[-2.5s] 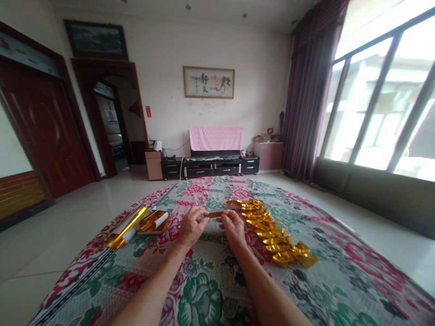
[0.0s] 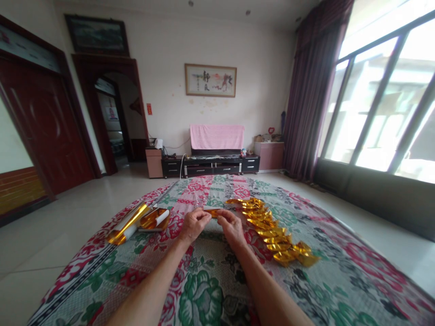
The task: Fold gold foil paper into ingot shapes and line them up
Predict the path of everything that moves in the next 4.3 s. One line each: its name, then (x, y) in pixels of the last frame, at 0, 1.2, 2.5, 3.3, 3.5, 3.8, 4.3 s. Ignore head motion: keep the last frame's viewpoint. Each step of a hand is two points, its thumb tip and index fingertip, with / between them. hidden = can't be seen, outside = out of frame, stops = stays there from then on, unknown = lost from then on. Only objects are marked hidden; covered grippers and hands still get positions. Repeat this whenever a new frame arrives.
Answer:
left hand: (210, 215)/(212, 218) (210, 213)/(204, 199) stops

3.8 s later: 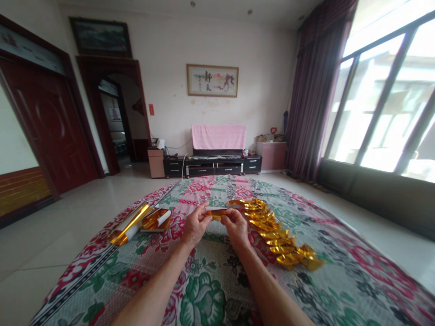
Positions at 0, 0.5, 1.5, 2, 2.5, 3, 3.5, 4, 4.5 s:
left hand: (212, 217)/(209, 203) (211, 216)/(207, 202) (209, 217)/(206, 206) (211, 217)/(208, 206) (211, 216)/(208, 206) (210, 214)/(206, 205) (210, 212)/(208, 206) (216, 219)/(215, 219) (214, 218)/(214, 219)
right hand: (223, 215)/(226, 214) (222, 216)/(225, 214) (220, 216)/(225, 216) (218, 218)/(222, 208) (217, 218)/(220, 211) (219, 217)/(217, 212) stops

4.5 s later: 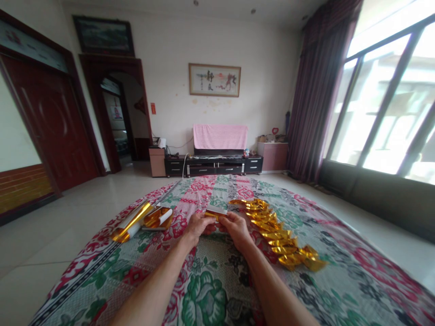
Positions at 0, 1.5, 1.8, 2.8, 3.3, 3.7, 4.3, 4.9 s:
left hand: (216, 218)/(216, 219) (209, 215)/(209, 219) (208, 215)/(210, 219) (208, 215)/(210, 213) (211, 217)/(210, 212) (211, 216)/(209, 216) (210, 218)/(210, 210) (214, 214)/(215, 210)

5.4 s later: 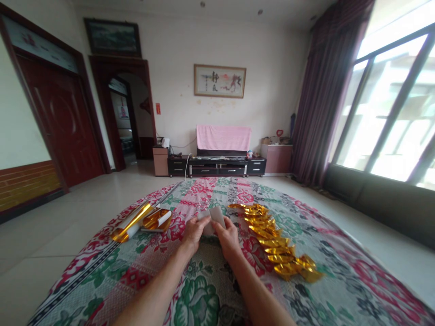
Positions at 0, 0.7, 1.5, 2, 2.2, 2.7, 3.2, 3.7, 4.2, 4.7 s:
gold foil sheet with white backing: (214, 218) (211, 222) (213, 221) (213, 224) (212, 228) (213, 229) (213, 232) stops
left hand: (210, 217)/(210, 217) (211, 218)/(210, 221) (213, 217)/(215, 219) (214, 222)/(215, 222) (213, 226)/(211, 229) (214, 227)/(212, 212) (212, 228)/(216, 231) (212, 230)/(215, 231) stops
right hand: (214, 222)/(215, 218) (216, 220)/(217, 219) (215, 222)/(216, 219) (217, 222)/(218, 214) (217, 220)/(215, 219) (220, 222)/(219, 220) (220, 226)/(219, 224) (218, 228)/(217, 231) (215, 235)/(217, 231) (213, 238)/(217, 231)

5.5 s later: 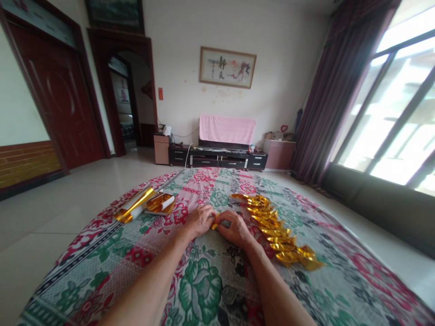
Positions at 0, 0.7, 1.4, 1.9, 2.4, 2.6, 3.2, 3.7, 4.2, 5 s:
gold foil sheet with white backing: (215, 225) (214, 223) (213, 222) (213, 219) (213, 220) (213, 219) (210, 217) stops
left hand: (214, 218)/(217, 219) (210, 220)/(214, 219) (207, 221)/(213, 223) (206, 222)/(213, 224) (206, 222)/(211, 225) (205, 221)/(211, 226) (197, 217)/(208, 218) (198, 215)/(210, 212) (203, 222)/(212, 219) (200, 221)/(212, 216)
right hand: (220, 225)/(217, 225) (218, 229)/(212, 225) (218, 230)/(212, 225) (215, 227)/(212, 226) (216, 226)/(213, 227) (217, 228)/(213, 228) (211, 227)/(212, 224) (220, 226)/(214, 226) (215, 225)/(212, 222) (214, 222)/(213, 221)

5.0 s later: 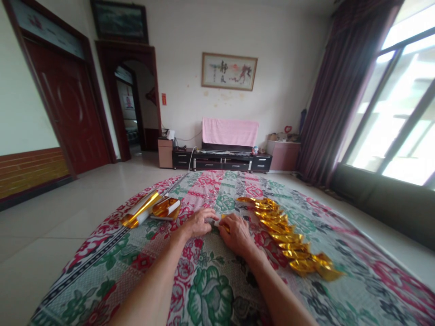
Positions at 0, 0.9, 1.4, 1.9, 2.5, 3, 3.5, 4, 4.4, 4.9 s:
left hand: (207, 226)/(219, 221) (215, 228)/(219, 229) (217, 226)/(218, 227) stops

